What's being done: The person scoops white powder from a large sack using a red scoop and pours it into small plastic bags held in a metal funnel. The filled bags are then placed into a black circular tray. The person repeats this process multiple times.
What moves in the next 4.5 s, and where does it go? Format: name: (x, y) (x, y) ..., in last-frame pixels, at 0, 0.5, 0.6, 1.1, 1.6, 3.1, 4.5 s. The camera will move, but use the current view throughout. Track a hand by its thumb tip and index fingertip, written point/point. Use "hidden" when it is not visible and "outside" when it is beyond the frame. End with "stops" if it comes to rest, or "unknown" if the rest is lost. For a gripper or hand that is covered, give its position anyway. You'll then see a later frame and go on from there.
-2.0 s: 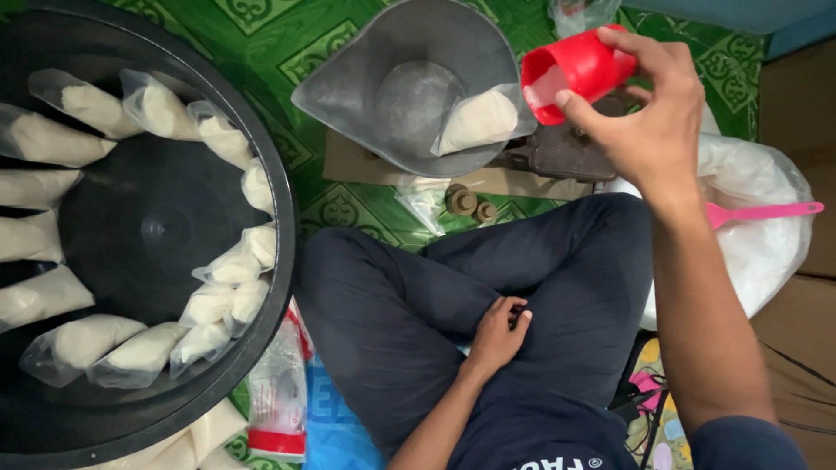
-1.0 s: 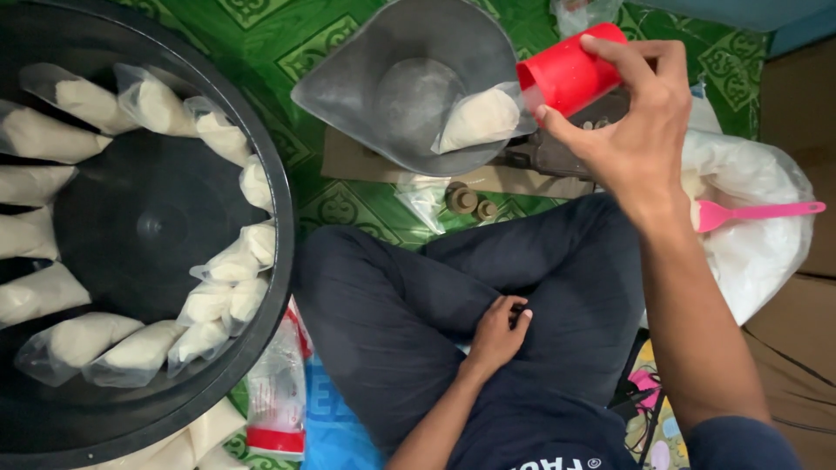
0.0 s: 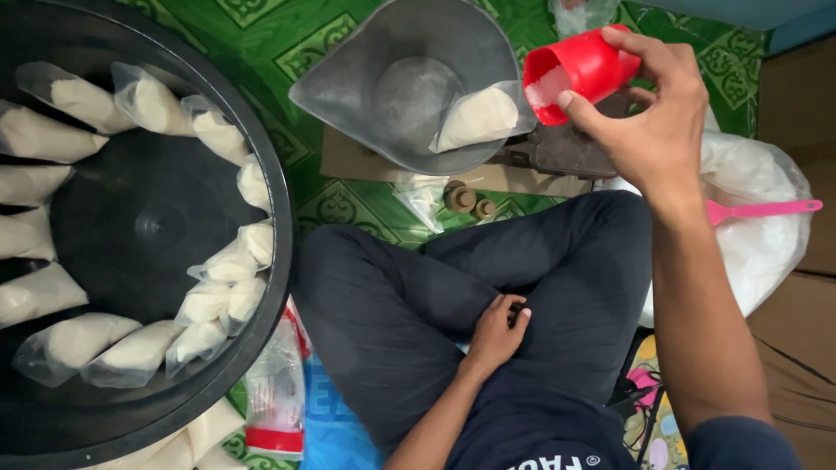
right hand: (571, 100)/(609, 30) (548, 105)/(593, 30) (546, 104)/(593, 29) (570, 96)/(612, 27) (575, 95)/(616, 29) (574, 95)/(611, 36) (549, 110)/(591, 37)

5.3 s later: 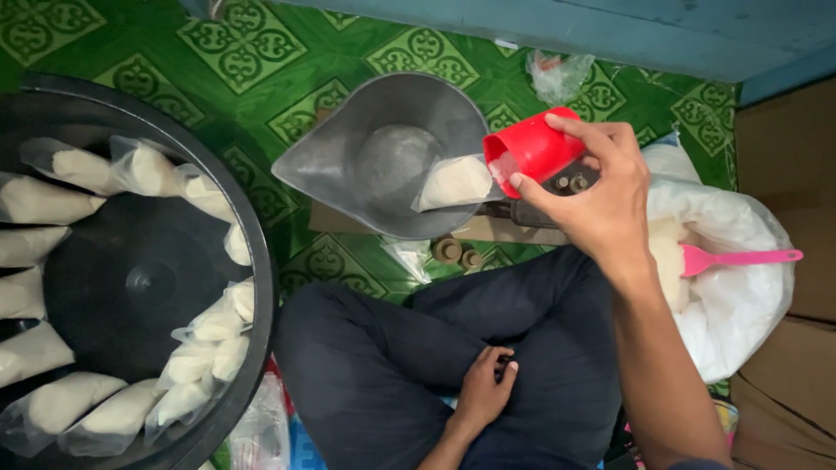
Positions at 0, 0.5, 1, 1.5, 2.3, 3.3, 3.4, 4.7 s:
red plastic cup scoop: (533, 149) (528, 151) (534, 148) (623, 173) (727, 220) (522, 148) (519, 146) (743, 252)
right hand: (520, 181)/(552, 117) (516, 187)/(548, 119) (528, 168)/(559, 113) (642, 184)/(660, 138) (732, 236)/(757, 191) (511, 179)/(541, 113) (507, 178)/(537, 111) (743, 259)/(774, 242)

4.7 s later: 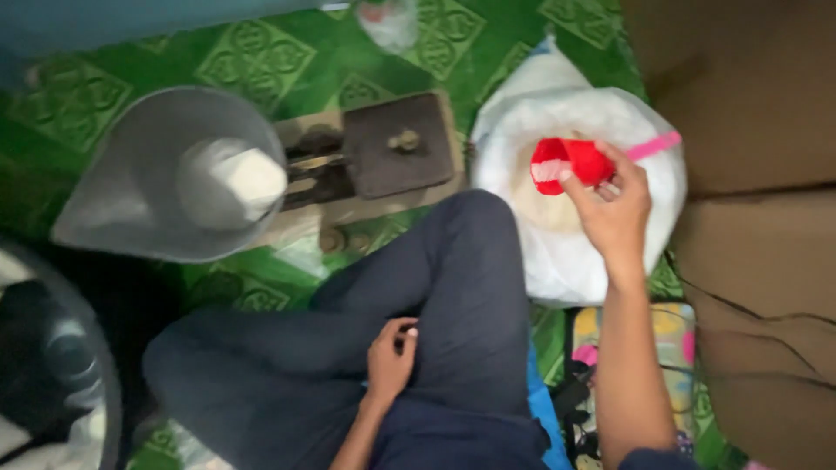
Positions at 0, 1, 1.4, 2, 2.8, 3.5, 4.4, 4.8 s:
red plastic cup scoop: (570, 164) (549, 203) stops
small bag of white powder: (251, 180) (251, 180) (251, 180) (263, 181) (257, 179) (97, 268) outside outside
left hand: (411, 332)/(415, 323) (399, 346)/(402, 331) (280, 286)/(274, 268) (246, 212)/(238, 209) (236, 214)/(239, 214) (22, 368)/outside outside outside
right hand: (566, 173)/(598, 143) (541, 247)/(560, 223) (361, 205)/(359, 187) (250, 157)/(245, 148) (248, 150)/(243, 143) (16, 265)/(19, 255) outside outside

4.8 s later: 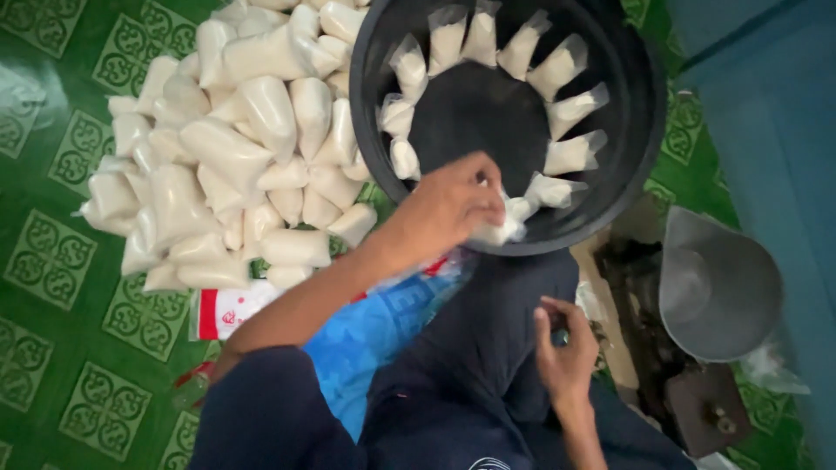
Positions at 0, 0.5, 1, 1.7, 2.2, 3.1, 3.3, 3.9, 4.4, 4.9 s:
small bag of white powder: (498, 227) (450, 156) (438, 167) (424, 143) stops
empty clear plastic bag: hidden hidden hidden hidden hidden hidden hidden hidden (639, 422) outside
left hand: (502, 213)/(496, 222) (447, 134)/(451, 149) (435, 148)/(432, 159) (421, 123)/(420, 132) (407, 124)/(435, 114) (556, 376)/(565, 352) (542, 377)/(560, 344) (516, 352)/(545, 314) (607, 397)/(615, 333) (631, 430)/(638, 417)
right hand: (542, 311)/(545, 302) (511, 332)/(526, 313) (511, 331)/(525, 312) (512, 331)/(525, 313) (512, 332)/(525, 313) (502, 343)/(532, 309) (554, 353)/(579, 331) (556, 329)/(556, 327) (639, 444)/(646, 447) outside

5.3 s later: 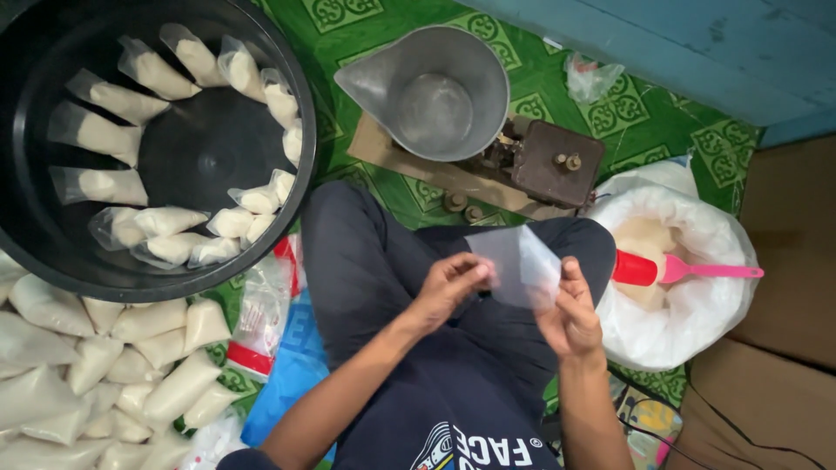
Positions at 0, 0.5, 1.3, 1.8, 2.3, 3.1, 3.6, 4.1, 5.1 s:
empty clear plastic bag: (516, 266) (506, 251) (496, 248) (506, 268) (538, 244) (606, 278) (577, 294) (578, 299) (562, 298)
pink plastic spoon: (708, 270) (708, 270) (708, 270) (708, 270) (708, 270) (708, 270) (708, 270) (692, 262) (690, 246)
left hand: (487, 269)/(490, 264) (478, 262)/(478, 255) (463, 275)/(432, 221) (511, 262)/(512, 250) (531, 254)/(530, 248) (591, 276)/(605, 281) (586, 313)/(599, 317) (587, 317)/(600, 321) (569, 310)/(579, 317)
right hand: (552, 293)/(568, 269) (544, 264)/(556, 250) (526, 252)/(533, 235) (532, 259)/(530, 219) (559, 241)/(559, 242) (647, 260)/(646, 256) (709, 269)/(716, 259) (700, 277)/(700, 276) (691, 260)/(689, 257)

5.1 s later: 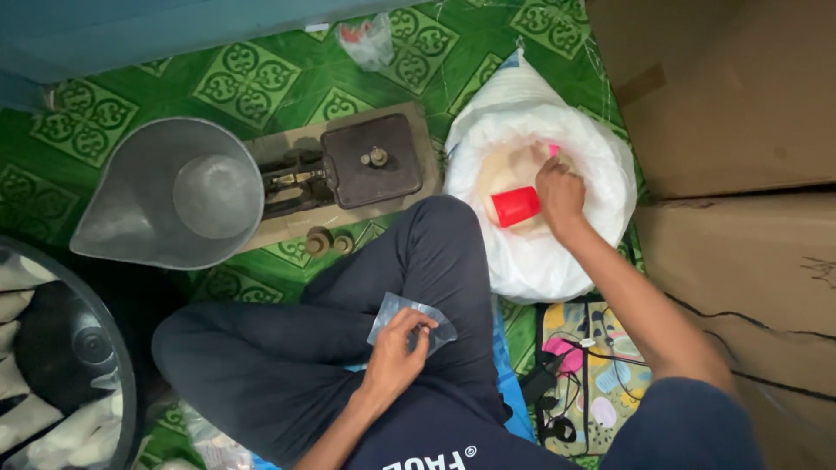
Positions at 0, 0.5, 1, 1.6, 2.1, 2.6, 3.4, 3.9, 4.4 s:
pink plastic spoon: (554, 153) (550, 164) (547, 174) hidden hidden (532, 177) (532, 154) (532, 141) (527, 165)
left hand: (422, 329)/(435, 329) (423, 330)/(436, 329) (418, 329)/(431, 328) (415, 332)/(427, 331) (414, 332)/(426, 332) (408, 330)/(420, 330) (407, 336)/(420, 334) (409, 332)/(420, 330) (402, 336)/(413, 332)
right hand: (560, 169)/(557, 165) (565, 152)/(558, 149) (582, 197)/(578, 203) (567, 163)/(560, 151) (555, 158)/(552, 154) (566, 200)/(559, 195) (553, 149)/(551, 143) (552, 162)/(537, 145) (567, 185)/(557, 188)

